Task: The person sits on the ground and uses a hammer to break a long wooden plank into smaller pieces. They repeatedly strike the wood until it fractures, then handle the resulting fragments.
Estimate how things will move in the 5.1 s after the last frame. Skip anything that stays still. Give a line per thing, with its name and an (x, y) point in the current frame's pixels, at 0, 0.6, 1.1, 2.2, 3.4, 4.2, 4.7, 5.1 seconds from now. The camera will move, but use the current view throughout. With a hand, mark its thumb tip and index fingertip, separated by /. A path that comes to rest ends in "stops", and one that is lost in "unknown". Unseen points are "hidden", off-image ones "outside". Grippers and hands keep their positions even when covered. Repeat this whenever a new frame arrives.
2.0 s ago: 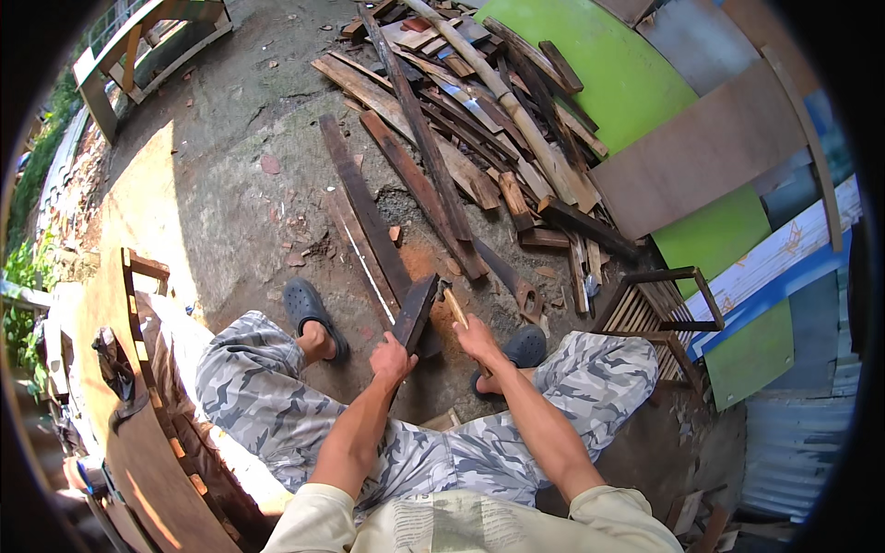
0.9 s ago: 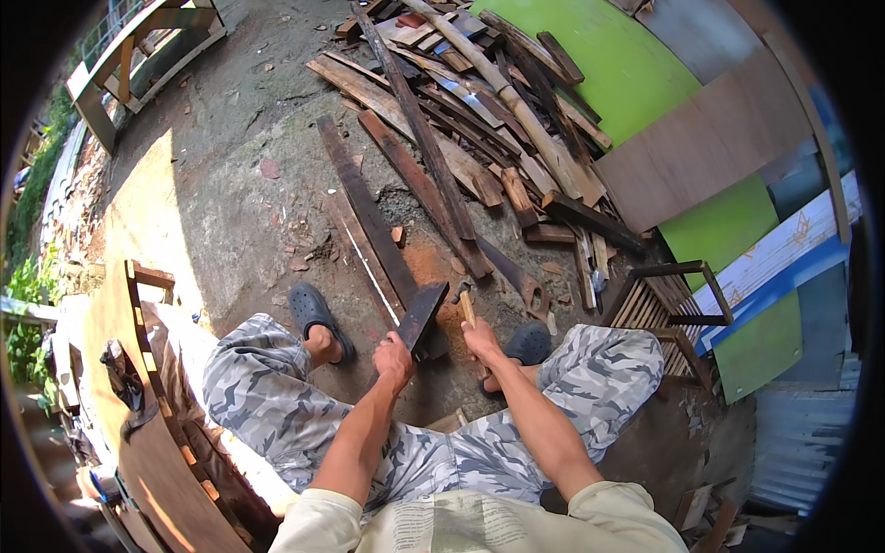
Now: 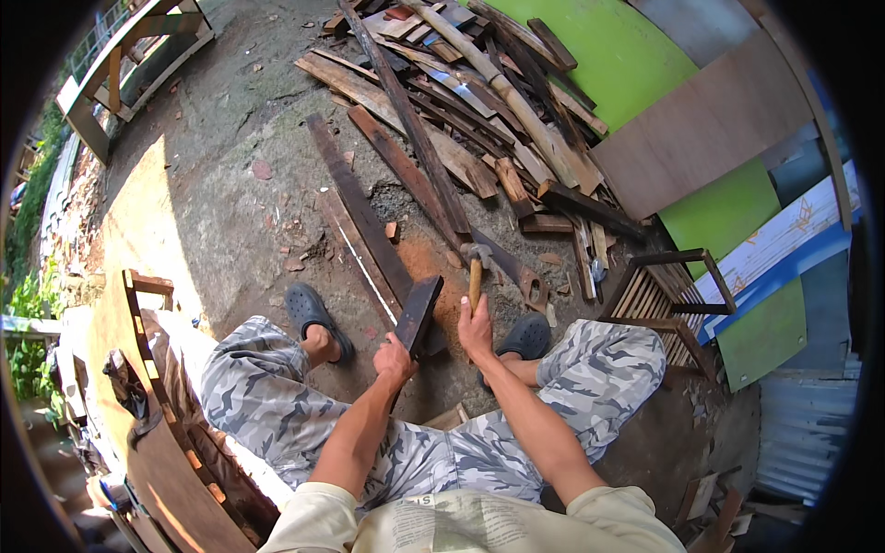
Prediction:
claw hammer with wooden handle: (474, 286) (452, 314) (450, 325) (469, 295) (469, 280) (467, 276) (487, 268) (486, 267)
left hand: (408, 363)/(380, 335) (407, 363)/(379, 334) (413, 367)/(382, 337) (424, 369)/(384, 339) stops
right hand: (458, 295)/(468, 296) (452, 317)/(460, 322) (448, 334)/(455, 340) (451, 308)/(459, 314) (458, 288)/(464, 298) (459, 287)/(467, 295) (472, 278)/(475, 290) (472, 278)/(475, 290)

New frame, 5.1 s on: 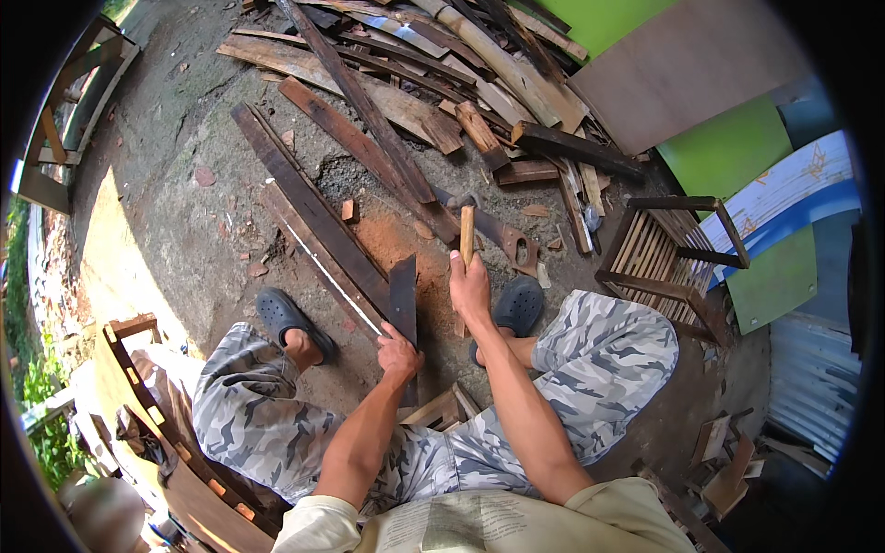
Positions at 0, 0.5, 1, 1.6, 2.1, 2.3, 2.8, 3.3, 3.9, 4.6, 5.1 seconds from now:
claw hammer with wooden handle: (467, 241) (479, 238) (485, 256) (461, 280) (463, 285) (457, 278) (477, 279) (485, 274) (459, 292) (441, 273) (461, 271)
short dark wooden plank: (404, 319) (403, 316) (406, 315) (417, 320) (418, 319) (418, 319) (424, 314) (404, 313) (388, 331) stops
left hand: (422, 355)/(378, 323) (422, 354)/(380, 320) (427, 351)/(381, 318) (431, 341)/(405, 314) (422, 352)/(422, 316) (416, 349)/(426, 322) (419, 316)/(424, 310) (416, 344)/(379, 319) (401, 360)/(366, 341) (398, 362)/(370, 347) (400, 363)/(372, 347)
right hand: (452, 257)/(459, 267) (455, 254)/(461, 263) (458, 263)/(464, 273) (435, 291)/(449, 296) (429, 295)/(435, 284) (425, 295)/(429, 278) (431, 297)/(441, 272) (454, 282)/(462, 276) (450, 298)/(454, 310) (430, 286)/(434, 297) (444, 279)/(445, 290)

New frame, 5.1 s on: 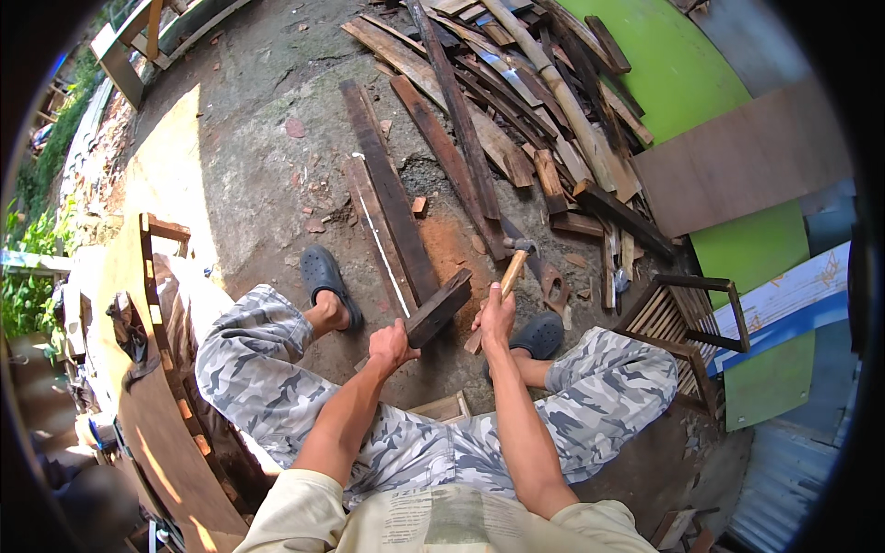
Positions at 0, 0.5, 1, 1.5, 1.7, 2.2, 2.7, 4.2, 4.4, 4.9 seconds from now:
claw hammer with wooden handle: (507, 283) (531, 292) (503, 296) (535, 274) (512, 296) (537, 301) (536, 307) (479, 333) (491, 319) (490, 309)
short dark wooden plank: (420, 324) (424, 324) (425, 324) (418, 320) (420, 317) (452, 315) (454, 315) (409, 323) (418, 310) (415, 293)
left hand: (421, 354)/(399, 331) (420, 355)/(400, 331) (419, 354)/(399, 330) (411, 348)/(394, 320) (412, 343)/(396, 314) (445, 341)/(436, 308) (438, 341)/(435, 301) (404, 328)/(415, 301) (415, 321)/(429, 290) (410, 296)/(424, 272)
right hand: (492, 285)/(488, 296) (510, 289)/(503, 297) (483, 301)/(479, 313) (520, 279)/(518, 290) (500, 300)/(500, 309) (518, 296)/(526, 309) (515, 293)/(513, 303) (462, 330)/(463, 333) (477, 316)/(478, 319) (472, 307)/(476, 311)

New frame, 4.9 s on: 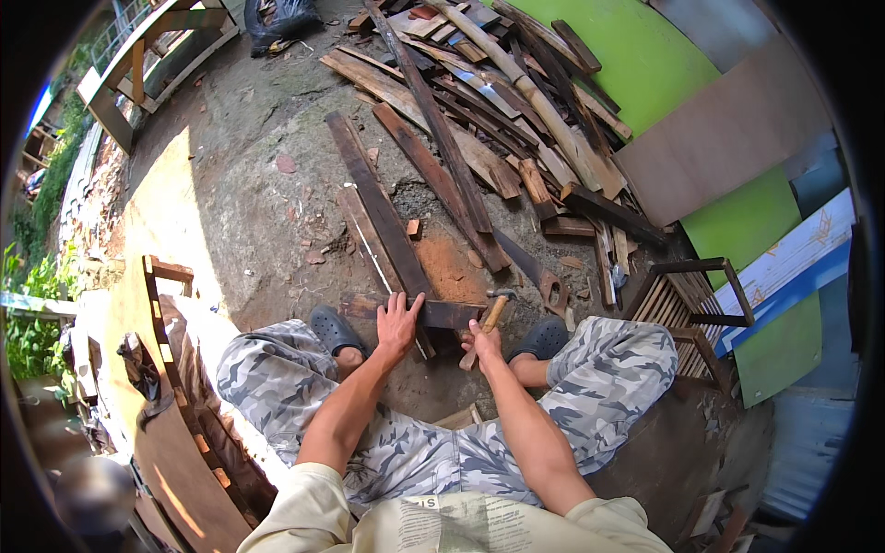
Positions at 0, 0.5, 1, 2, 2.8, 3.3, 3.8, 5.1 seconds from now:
claw hammer with wooden handle: (489, 321) (504, 329) (488, 345) (473, 323) (486, 319) (482, 326) (475, 305) (485, 332)
short dark wooden plank: (415, 312) (401, 316) (392, 316) (391, 323) (391, 320) (392, 317) hidden hidden
left hand: (410, 316)/(421, 292) (403, 324)/(405, 297) (426, 323)/(388, 300) (448, 330)/(385, 310) (448, 332)/(387, 307) (448, 337)/(388, 308) unknown
right hand: (472, 320)/(476, 324) (484, 342)/(493, 344) (484, 366)/(498, 364) (475, 332)/(488, 334) (479, 323)/(493, 324) (486, 333)/(502, 336) (479, 316)/(495, 319) (476, 339)/(476, 354)

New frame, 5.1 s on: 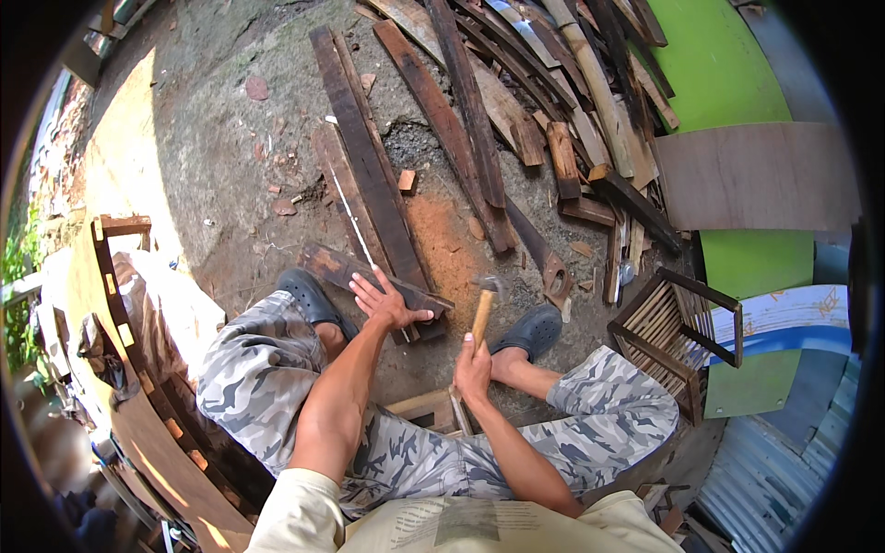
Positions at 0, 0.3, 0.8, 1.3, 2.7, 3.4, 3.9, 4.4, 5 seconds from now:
claw hammer with wooden handle: (480, 321) (499, 283) (484, 316) (476, 319) (483, 307) (568, 353) (558, 344) (574, 371) (507, 322)
short dark wooden plank: hidden hidden (372, 284) (373, 282) (372, 277) (402, 275) (444, 294) (487, 360) (463, 329)
right hand: (469, 330)/(466, 342) (485, 305)/(490, 311) (475, 329)/(484, 330) (477, 325)/(489, 324) (479, 322)/(481, 342) (563, 365)/(545, 381) (531, 358)/(532, 360) (515, 400)/(545, 361) (459, 341)/(488, 314)

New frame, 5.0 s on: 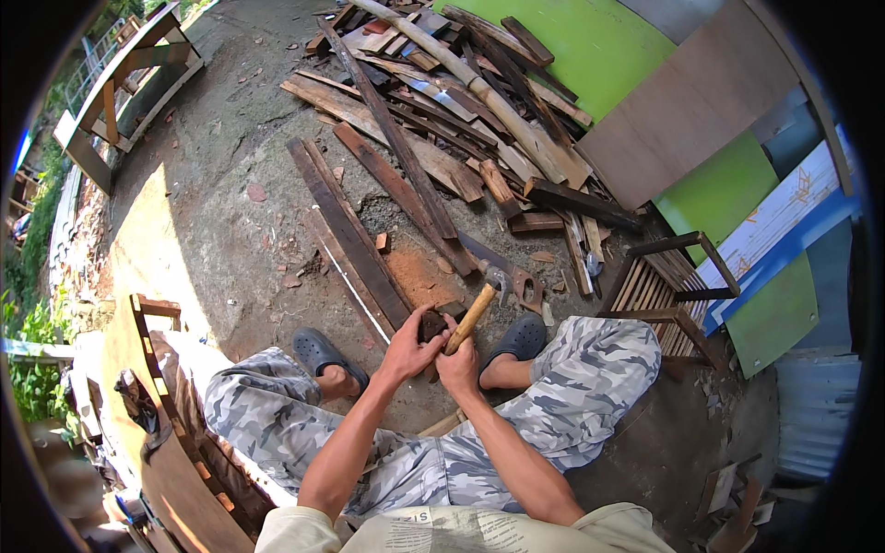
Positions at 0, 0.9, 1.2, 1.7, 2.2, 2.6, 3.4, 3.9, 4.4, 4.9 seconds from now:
claw hammer with wooden handle: (469, 318) (501, 352) (469, 351) (474, 352) (480, 342) (473, 350) (477, 344) (487, 340) stops
left hand: (444, 336)/(429, 304) (441, 336)/(427, 311) (446, 341)/(436, 314) (443, 338)/(431, 312) (443, 338)/(432, 313) (445, 338)/(434, 311) (448, 347)/(444, 317) (445, 339)/(437, 318) (441, 331)/(431, 311) (436, 328)/(424, 309)
right hand: (431, 342)/(451, 315) (478, 373)/(488, 365) (465, 374)/(477, 368) (467, 377)/(479, 379) (467, 366)/(479, 367) (465, 377)/(478, 377) (472, 373)/(488, 379) (477, 367)/(490, 377) (476, 371)/(487, 378) (475, 366)/(481, 375)

